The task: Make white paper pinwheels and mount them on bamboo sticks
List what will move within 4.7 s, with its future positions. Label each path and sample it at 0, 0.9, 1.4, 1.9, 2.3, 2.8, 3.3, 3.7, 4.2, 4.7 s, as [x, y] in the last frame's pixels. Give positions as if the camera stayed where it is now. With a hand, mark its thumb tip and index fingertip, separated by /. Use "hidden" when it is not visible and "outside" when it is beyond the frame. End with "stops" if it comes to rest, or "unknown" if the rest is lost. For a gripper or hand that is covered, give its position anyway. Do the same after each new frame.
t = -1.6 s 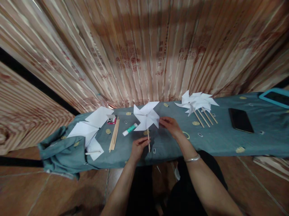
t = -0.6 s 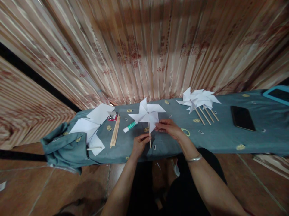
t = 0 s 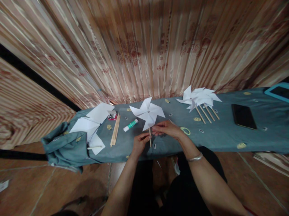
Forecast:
right hand: [152, 128]/[153, 131] [161, 116]/[162, 119] [156, 122]/[158, 125] [151, 126]/[152, 129] [147, 128]/[150, 132] [163, 113]/[164, 109] [162, 115]/[163, 116] [157, 120]/[160, 122] [156, 122]/[158, 126] [152, 126]/[154, 129]

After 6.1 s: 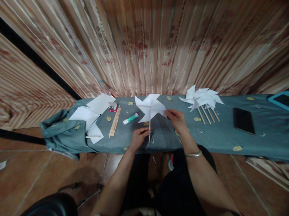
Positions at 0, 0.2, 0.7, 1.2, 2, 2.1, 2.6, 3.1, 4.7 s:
right hand: [164, 111]/[165, 113] [162, 112]/[164, 115] [157, 117]/[159, 122] [151, 122]/[152, 125] [165, 110]/[166, 109] [163, 110]/[164, 108] [164, 110]/[163, 112] [161, 115]/[161, 119] unknown

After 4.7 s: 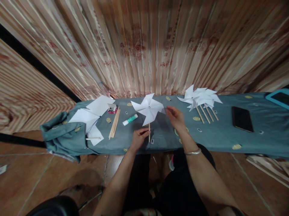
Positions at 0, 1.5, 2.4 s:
white paper pinwheel on bamboo stick: [149, 109] [149, 108] [159, 104]

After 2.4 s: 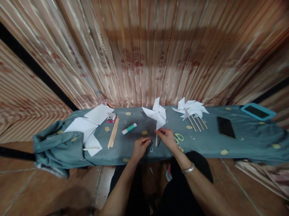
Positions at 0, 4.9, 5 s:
white paper pinwheel on bamboo stick: [158, 114] [183, 110] [183, 110]
left hand: [151, 140]/[152, 139] [153, 144]/[157, 143] [153, 144]/[157, 144]
right hand: [156, 129]/[155, 134] [109, 113]/[109, 117] [118, 113]/[119, 116]

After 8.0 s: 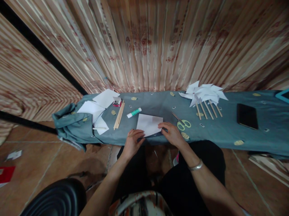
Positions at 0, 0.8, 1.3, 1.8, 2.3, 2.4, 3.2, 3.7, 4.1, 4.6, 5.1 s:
square sheet of white paper: [149, 125] [153, 125] [154, 124] [154, 126] [159, 128] [159, 128] [154, 123] [155, 124] [152, 125] stops
left hand: [144, 137]/[145, 135] [148, 138]/[151, 137] [154, 137]/[155, 136] [147, 137]/[151, 132] [161, 149]/[160, 138] [160, 145]/[159, 138] [155, 132]/[158, 131] [149, 138]/[149, 126] [157, 144]/[160, 130] [156, 144]/[158, 130] [155, 144]/[157, 131]
right hand: [162, 129]/[157, 128] [168, 123]/[163, 121] [161, 129]/[159, 127] [155, 138]/[155, 132] [168, 125]/[169, 120] [170, 124]/[170, 120] [171, 124]/[168, 119] [163, 125]/[160, 124] [159, 121]/[157, 120] stops

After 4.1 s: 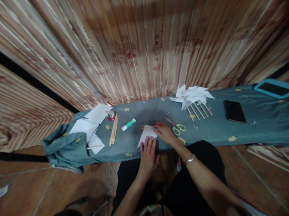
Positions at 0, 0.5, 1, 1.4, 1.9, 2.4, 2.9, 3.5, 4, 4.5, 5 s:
left hand: [156, 154]/[156, 140] [155, 154]/[154, 139] [155, 155]/[154, 140] [154, 155]/[154, 140] [153, 153]/[154, 139] [132, 161]/[135, 150] [142, 147]/[139, 137] [142, 145]/[138, 134] [142, 145]/[139, 134] [149, 148]/[147, 139] [142, 146]/[141, 137]
right hand: [155, 130]/[152, 128] [154, 129]/[152, 128] [153, 130]/[152, 128] [154, 135]/[155, 126] [168, 129]/[169, 121] [167, 129]/[169, 122] [169, 128]/[167, 122] [162, 130]/[160, 125] [160, 130]/[157, 128] [162, 129]/[158, 129] [158, 137]/[152, 132]

